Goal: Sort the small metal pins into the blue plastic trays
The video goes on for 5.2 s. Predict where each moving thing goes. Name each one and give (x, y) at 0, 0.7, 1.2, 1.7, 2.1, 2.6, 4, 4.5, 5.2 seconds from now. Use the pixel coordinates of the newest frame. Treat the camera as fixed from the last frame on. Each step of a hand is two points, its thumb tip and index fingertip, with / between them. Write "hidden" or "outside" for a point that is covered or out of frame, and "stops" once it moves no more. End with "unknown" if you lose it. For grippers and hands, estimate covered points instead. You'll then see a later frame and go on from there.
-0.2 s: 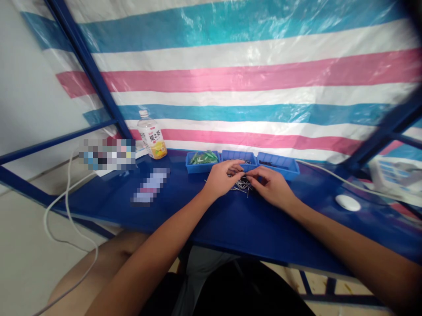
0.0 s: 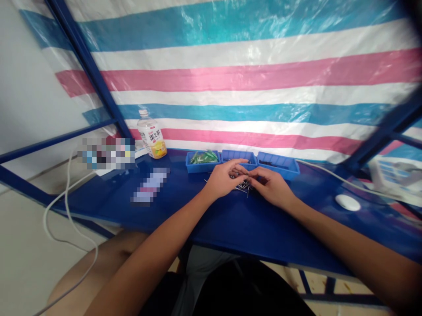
black metal screw: hidden (249, 172) (267, 157) (262, 163) hidden hidden hidden hidden hidden
left hand: (245, 178)/(249, 162) (246, 174)/(245, 160) (248, 184)/(249, 173) (245, 181)/(246, 174) (243, 178)/(247, 175) (245, 179)/(246, 175) (247, 176)/(252, 170) (243, 176)/(243, 170) (240, 176)/(243, 167)
right hand: (248, 178)/(246, 178) (249, 176)/(247, 178) (266, 159)/(261, 160) (262, 162)/(262, 172) (247, 192)/(250, 181) (254, 186)/(248, 183) (252, 177)/(251, 172) (250, 178)/(247, 172) (248, 179)/(246, 173)

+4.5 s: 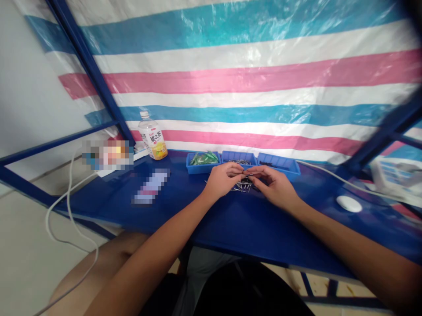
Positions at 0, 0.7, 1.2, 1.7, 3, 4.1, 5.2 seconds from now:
left hand: (243, 177)/(244, 171) (240, 177)/(244, 168) (240, 178)/(244, 168) (245, 181)/(248, 172) (247, 181)/(244, 173) (235, 169)/(240, 167) (244, 178)/(248, 167)
right hand: (250, 179)/(247, 173) (248, 180)/(246, 174) (251, 178)/(250, 175) (250, 183)/(251, 183) (249, 179)/(247, 178) (250, 181)/(247, 179) (252, 175)/(247, 165)

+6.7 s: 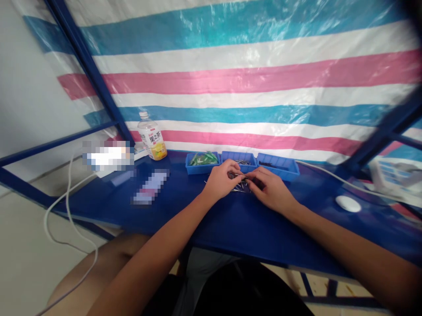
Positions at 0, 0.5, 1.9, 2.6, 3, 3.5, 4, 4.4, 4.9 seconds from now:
left hand: (244, 177)/(240, 171) (241, 177)/(241, 169) (236, 169)/(239, 165) (243, 175)/(250, 173) (238, 169)/(236, 166) (238, 175)/(237, 167) (245, 179)/(246, 167) (244, 177)/(250, 174) (243, 176)/(235, 169)
right hand: (249, 182)/(243, 179) (253, 171)/(249, 176) (247, 180)/(240, 176) (250, 180)/(247, 179) (249, 182)/(245, 181) (250, 181)/(245, 179) (250, 183)/(247, 177) (250, 178)/(250, 176) (250, 179)/(246, 172)

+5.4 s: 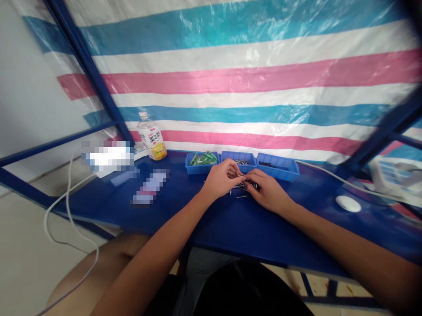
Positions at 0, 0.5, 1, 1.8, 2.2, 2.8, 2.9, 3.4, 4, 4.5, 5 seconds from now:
pile of small metal pins: (240, 186) (240, 186) (232, 182) (242, 184) (242, 184) (242, 184) (242, 184) (242, 184) (242, 184) (227, 186) (229, 183)
left hand: (246, 179)/(239, 172) (236, 171)/(239, 161) (222, 164)/(229, 155) (235, 172)/(240, 166) (243, 178)/(252, 172) (242, 177)/(235, 170) (242, 178)/(238, 170) (242, 174)/(242, 164) (237, 167)/(237, 158) (225, 159)/(227, 152) (222, 160)/(225, 152)
right hand: (247, 185)/(240, 183) (250, 173)/(246, 178) (240, 190)/(236, 186) (248, 179)/(242, 172) (250, 179)/(246, 176) (251, 177)/(248, 172) (252, 175)/(249, 168) (249, 179)/(247, 179) (251, 167)/(248, 172) (228, 201)/(216, 193) (217, 198)/(205, 195)

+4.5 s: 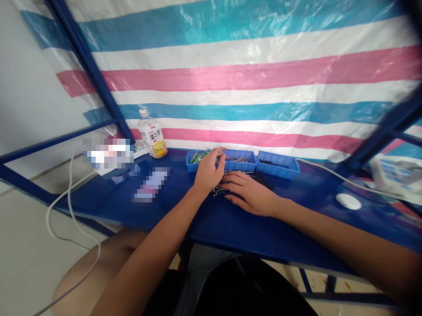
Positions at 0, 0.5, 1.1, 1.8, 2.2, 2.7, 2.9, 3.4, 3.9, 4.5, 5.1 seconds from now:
pile of small metal pins: (228, 183) (230, 181) (232, 178) (247, 185) stops
left hand: (225, 157)/(228, 150) (222, 158)/(226, 150) (232, 166)/(236, 161) (245, 176)/(250, 168) (249, 178)/(257, 170) (244, 170)/(248, 159) (242, 170)/(243, 153) (243, 176)/(248, 160) (240, 165)/(236, 145) (240, 167)/(238, 147) (241, 171)/(248, 164)
right hand: (228, 198)/(217, 190) (217, 196)/(206, 193) (239, 188)/(234, 189) (259, 174)/(255, 160) (255, 175)/(256, 174) (250, 181)/(249, 175) (253, 178)/(250, 172) (250, 181)/(244, 178) (250, 163)/(249, 173) (243, 183)/(238, 183) (252, 173)/(252, 172)

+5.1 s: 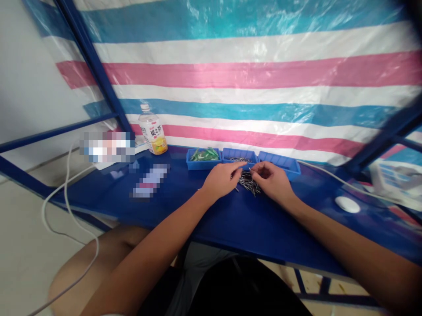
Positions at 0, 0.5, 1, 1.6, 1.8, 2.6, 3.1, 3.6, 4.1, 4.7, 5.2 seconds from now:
pile of small metal pins: (247, 183) (247, 183) (247, 183) (247, 183) (247, 183) (247, 183) (240, 178) (241, 179) (241, 179) (246, 183) (246, 183)
left hand: (242, 170)/(249, 164) (243, 174)/(250, 169) (242, 174)/(247, 163) (242, 172)/(246, 162) (243, 172)/(245, 161) (241, 165)/(239, 152) (241, 165)/(240, 154) (242, 167)/(243, 160) (243, 168)/(243, 162) (242, 172)/(248, 166) (242, 172)/(249, 169)
right hand: (252, 173)/(252, 171) (248, 175)/(248, 173) (248, 176)/(247, 174) (252, 173)/(247, 164) (249, 176)/(244, 174) (245, 171)/(246, 176) (242, 183)/(237, 182) (246, 181)/(243, 179) (245, 182)/(240, 181) (254, 172)/(252, 169) (251, 176)/(250, 176)

